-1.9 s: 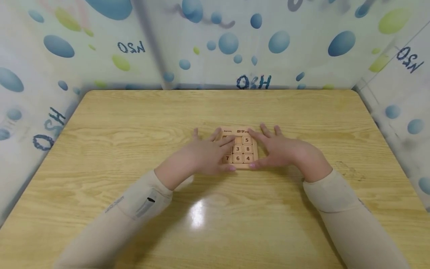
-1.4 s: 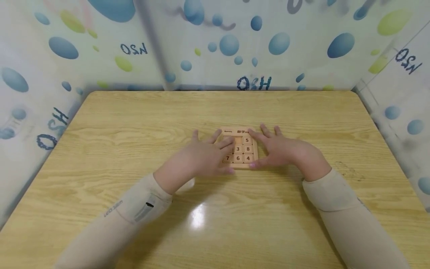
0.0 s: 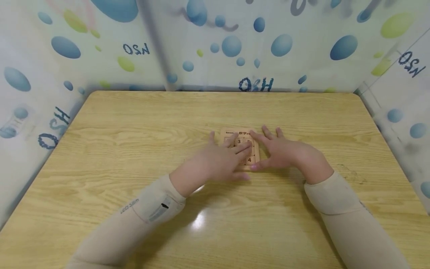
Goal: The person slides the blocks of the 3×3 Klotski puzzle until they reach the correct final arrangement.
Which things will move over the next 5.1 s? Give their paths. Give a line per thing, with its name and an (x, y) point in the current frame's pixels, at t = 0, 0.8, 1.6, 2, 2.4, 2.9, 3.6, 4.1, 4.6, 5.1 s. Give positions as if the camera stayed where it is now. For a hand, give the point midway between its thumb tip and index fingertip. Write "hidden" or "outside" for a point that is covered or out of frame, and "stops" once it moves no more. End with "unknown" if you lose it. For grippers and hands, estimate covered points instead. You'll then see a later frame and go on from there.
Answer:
wooden number tile 2: (229, 141) (229, 141) (229, 141) (229, 141) (229, 141) (229, 141) (230, 140) (240, 142) stops
wooden number tile 3: (239, 141) (239, 141) (239, 141) (239, 141) (239, 141) (244, 141) (250, 142) stops
wooden number tile 5: (249, 141) (249, 141) (249, 141) (249, 142) (249, 151) stops
wooden number tile 8: (249, 150) (240, 150) hidden hidden hidden hidden (239, 150) stops
left hand: (248, 162) (243, 166) (245, 164) (244, 151) (240, 160) (236, 153) (224, 154) (227, 153) (221, 152) (226, 154)

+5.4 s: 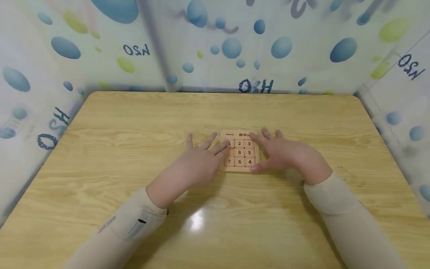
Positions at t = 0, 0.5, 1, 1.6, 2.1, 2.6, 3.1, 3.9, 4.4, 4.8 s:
wooden number tile 4: (250, 162) (250, 162) (250, 162) (250, 162) (250, 162) (250, 162) (250, 162) (240, 162) stops
wooden number tile 7: (230, 161) (230, 161) (230, 161) (230, 161) (230, 161) (231, 161) (230, 153) (230, 153) hidden hidden
wooden number tile 8: (239, 152) (239, 152) (230, 153) (230, 153) (240, 153) stops
left hand: (221, 157) (231, 159) (220, 162) (223, 163) (234, 166) (223, 170) (229, 178) (234, 176) (242, 166) (246, 171)

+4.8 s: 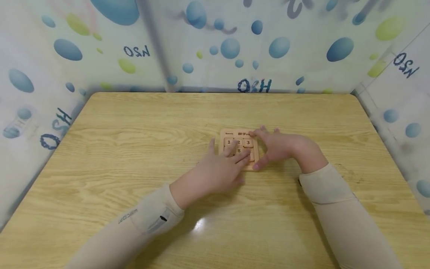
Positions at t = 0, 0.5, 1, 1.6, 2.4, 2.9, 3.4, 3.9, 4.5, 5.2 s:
wooden number tile 4: (239, 160) (239, 160) (239, 160) (239, 160) (239, 160) (239, 160) (229, 160) hidden hidden (230, 160)
wooden number tile 7: hidden hidden (230, 151) (234, 151) (239, 151) (239, 151) (239, 151) (239, 151) (239, 156) (239, 161)
wooden number tile 8: (239, 151) (239, 151) (249, 151) stops
left hand: (245, 169) (238, 166) (235, 163) unknown

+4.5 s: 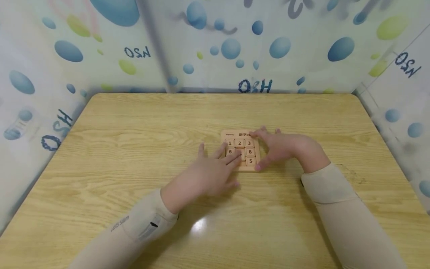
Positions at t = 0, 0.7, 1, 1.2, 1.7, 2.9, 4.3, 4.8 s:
wooden number tile 4: hidden (231, 161) (231, 161) (231, 161) hidden (230, 152) stops
wooden number tile 6: (230, 152) (230, 152) (230, 152) (231, 152) (239, 152) stops
wooden number tile 7: (240, 156) (240, 161) (240, 161) (240, 161) (240, 161) (240, 161) (231, 161) hidden
left hand: (239, 170) (229, 167) (230, 168) (231, 168) (241, 169) (234, 171) (237, 170) (238, 166)

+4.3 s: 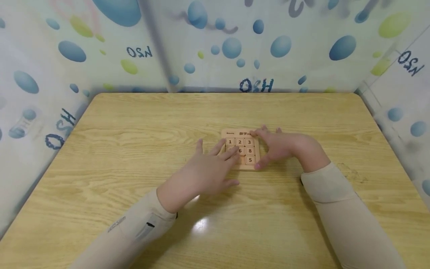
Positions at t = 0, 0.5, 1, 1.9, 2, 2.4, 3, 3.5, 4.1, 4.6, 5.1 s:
wooden number tile 5: (250, 160) (250, 160) (250, 160) (250, 160) (250, 160) (249, 158) (250, 150) stops
wooden number tile 6: (240, 151) (240, 151) (240, 159) (240, 160) (240, 160) (240, 160) (240, 160) (247, 159) (250, 160) stops
wooden number tile 8: (250, 150) (250, 150) (250, 150) (240, 150) (240, 150) (240, 150) (240, 150) (240, 150) (240, 150) (240, 150) hidden
left hand: (237, 169) (238, 165) (240, 176) (240, 166) (241, 168) (248, 174) (239, 172) (247, 173) (244, 175) (239, 166) unknown

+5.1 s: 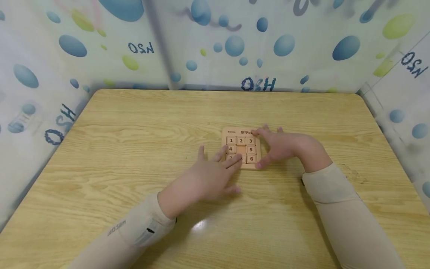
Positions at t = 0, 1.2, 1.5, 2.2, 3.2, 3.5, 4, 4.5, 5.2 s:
wooden number tile 5: (251, 149) (245, 150) (241, 150) stops
wooden number tile 6: (251, 158) (251, 158) (251, 158) (251, 158) (251, 149) stops
wooden number tile 8: hidden (242, 159) (242, 159) (242, 159) (242, 159) (242, 159) (251, 159) stops

